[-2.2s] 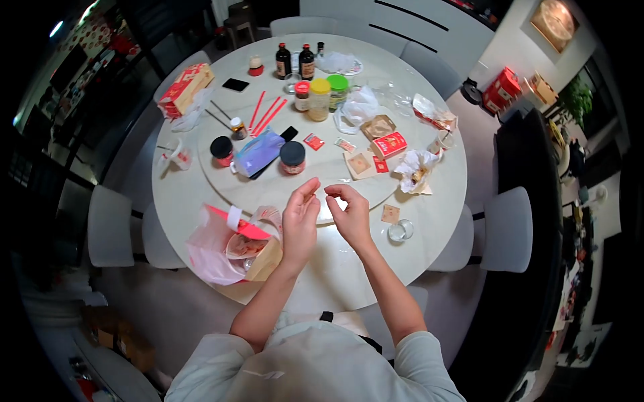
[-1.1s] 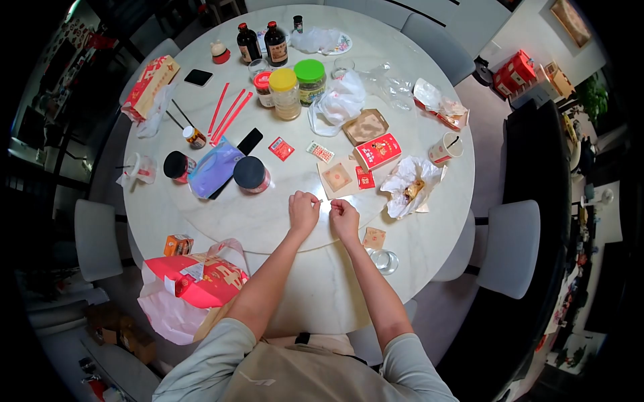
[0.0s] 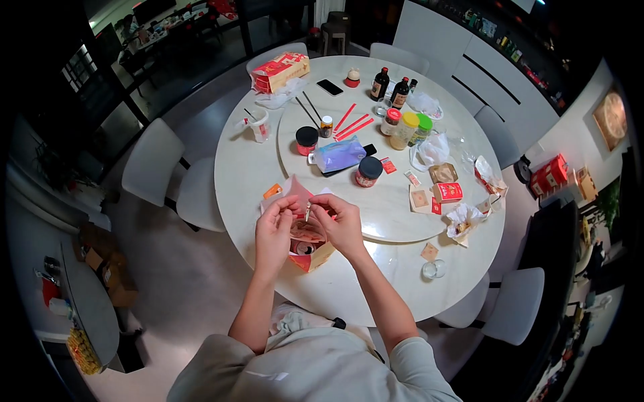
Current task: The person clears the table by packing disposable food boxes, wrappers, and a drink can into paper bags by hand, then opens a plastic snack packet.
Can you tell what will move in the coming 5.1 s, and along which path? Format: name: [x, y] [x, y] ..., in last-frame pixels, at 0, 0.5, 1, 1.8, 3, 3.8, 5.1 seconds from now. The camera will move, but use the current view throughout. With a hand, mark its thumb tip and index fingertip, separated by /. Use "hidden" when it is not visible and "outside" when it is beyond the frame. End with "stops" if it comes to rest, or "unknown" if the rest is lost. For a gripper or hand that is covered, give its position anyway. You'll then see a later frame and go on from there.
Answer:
small red food carton: [448, 192] [448, 192] [448, 192] [449, 191] [441, 191] [409, 184] [287, 221]
left hand: [290, 209]/[296, 198] [297, 210]/[305, 200] [434, 217]/[439, 211] [449, 192]/[448, 190] [445, 192]/[444, 184] [400, 209]/[393, 182] [315, 221]/[311, 199]
right hand: [316, 206]/[312, 201] [334, 211]/[329, 204] [438, 214]/[438, 208] [464, 204]/[463, 200] [461, 196]/[463, 192] [439, 198]/[442, 191] [350, 231]/[352, 220]

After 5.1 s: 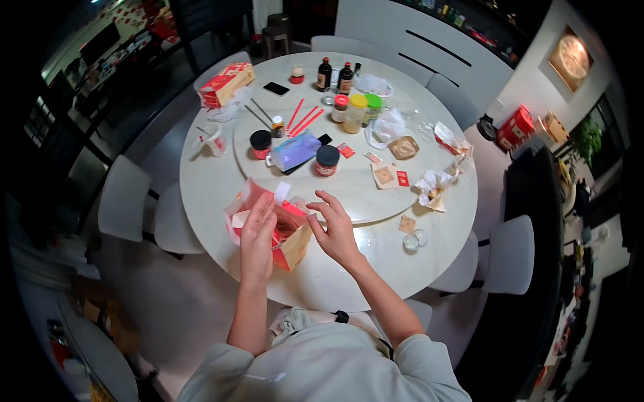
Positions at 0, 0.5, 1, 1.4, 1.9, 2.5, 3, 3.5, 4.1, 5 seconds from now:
brown paper food tray: [404, 148] [404, 148] [404, 148] [404, 148] [404, 149] [405, 164] [376, 171] [273, 206] hidden hidden
left hand: [273, 214]/[267, 195] [386, 179]/[383, 167] [407, 162]/[404, 159] [405, 149]/[403, 148] [406, 152]/[401, 151] [402, 162]/[402, 164] [364, 184]/[355, 169] [241, 229]/[241, 215] [241, 241]/[243, 226] [390, 210]/[388, 204]
right hand: [312, 218]/[312, 206] [399, 185]/[401, 176] [422, 164]/[424, 158] [419, 153]/[424, 147] [416, 155]/[421, 146] [423, 157]/[422, 154] [405, 165]/[405, 147] [289, 212]/[286, 187] [269, 230]/[274, 219] [433, 211]/[440, 201]

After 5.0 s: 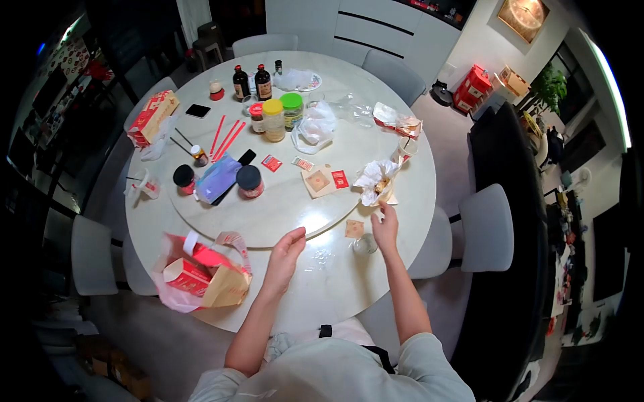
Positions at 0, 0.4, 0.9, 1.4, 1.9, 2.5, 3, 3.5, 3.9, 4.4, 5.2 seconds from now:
crumpled greasy paper wrapper: [377, 183] [377, 183] [376, 186] [339, 176] [302, 201] [277, 198] [260, 202] stops
paper cup with black straw: [404, 151] [404, 151] [404, 151] [404, 151] [404, 151] [404, 151] [404, 151] [404, 151] [406, 147] [384, 142] [171, 267]
left hand: [304, 241]/[304, 230] [376, 212]/[354, 202] [382, 201]/[356, 189] [374, 188]/[365, 168] [306, 199]/[307, 197] [276, 203]/[257, 193] [328, 216]/[321, 205] [378, 166]/[373, 159] [392, 160]/[386, 153] [385, 164]/[372, 149] [214, 305]/[202, 298]
right hand: [373, 216]/[381, 202] [392, 193]/[400, 183] [387, 186]/[386, 183] [362, 185]/[360, 176] [301, 188]/[304, 171] [350, 222]/[348, 196] [353, 218]/[345, 200] [416, 174]/[420, 164] [405, 154]/[414, 131] [387, 154]/[387, 122] [185, 285]/[156, 237]

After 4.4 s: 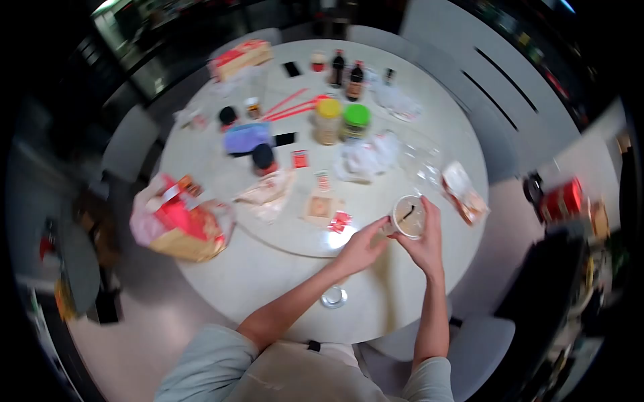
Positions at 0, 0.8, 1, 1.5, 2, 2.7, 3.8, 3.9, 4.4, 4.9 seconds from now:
red and tan paper takeout bag: [181, 223] [191, 226] [195, 234] [187, 225] [180, 218] stops
paper cup with black straw: [406, 217] [131, 205] [141, 220] [149, 232] stops
red clamshell burger box: [464, 193] [464, 193] [464, 193] [464, 193] [464, 193] [464, 193] [464, 194] [464, 196] [472, 202] [438, 187]
left hand: [386, 243]/[387, 216] [151, 251]/[147, 241] [153, 255]/[150, 246] [146, 252]/[145, 244] [281, 218]/[286, 207] [446, 214]/[448, 208] [452, 185]/[446, 184] [453, 187]/[448, 182] [465, 212]/[468, 190] [427, 213]/[435, 186]
right hand: [397, 234]/[423, 197] [132, 226]/[130, 180] [143, 237]/[141, 197] [156, 234]/[153, 211] [296, 217]/[302, 193] [454, 226]/[459, 217] [472, 221]/[474, 221] [473, 223]/[474, 222] [474, 220]/[478, 214] [447, 211]/[453, 194]

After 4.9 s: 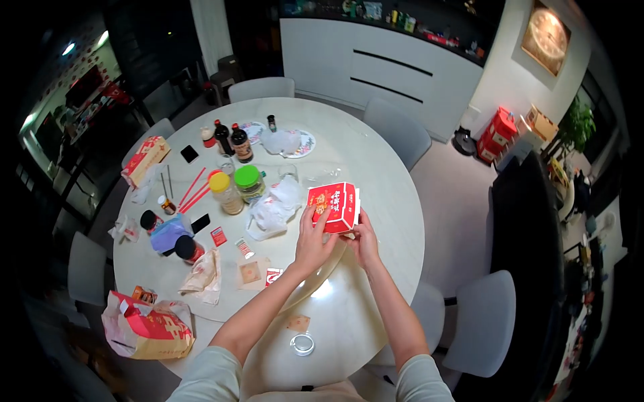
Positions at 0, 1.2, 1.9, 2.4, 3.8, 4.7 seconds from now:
red clamshell burger box: [334, 207] [107, 299] [101, 307] [115, 308] [133, 313] [133, 311]
left hand: [335, 236]/[327, 208] [115, 340]/[96, 325] [112, 324]/[111, 312] [107, 323]/[103, 307] [114, 327]/[110, 313] [242, 280]/[246, 271]
right hand: [354, 224]/[356, 204] [106, 312]/[104, 288] [105, 326]/[85, 304] [119, 323]/[98, 316] [130, 321]/[115, 311] [297, 282]/[288, 263]

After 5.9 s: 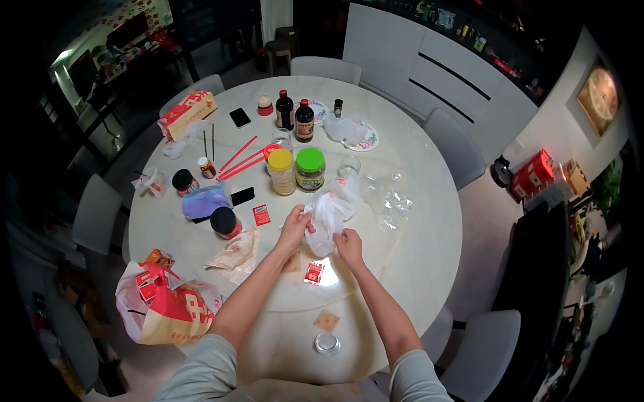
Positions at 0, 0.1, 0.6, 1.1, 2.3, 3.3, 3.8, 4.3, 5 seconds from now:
red and tan paper takeout bag: [167, 304] [167, 304] [167, 304] [167, 304] [153, 304] [129, 288] [148, 289] [145, 270] [135, 294]
white plastic bag: [330, 212] [326, 221] [293, 241] [169, 246] [88, 336] [128, 335] [125, 329] [127, 326] [161, 312]
left hand: [310, 213]/[312, 212] [309, 213]/[312, 210] [235, 225]/[237, 208] [67, 206]/[74, 185] [54, 295]/[53, 286] [91, 300]/[95, 288] [117, 315]/[122, 303] [149, 334]/[147, 317] [152, 324]/[123, 302]
right hand: [332, 236]/[340, 232] [334, 234]/[343, 227] [317, 261]/[319, 246] [239, 238]/[233, 223] [159, 320]/[164, 304] [134, 306]/[135, 271] [147, 288]/[164, 269] [147, 282]/[170, 273] [151, 335]/[148, 318]

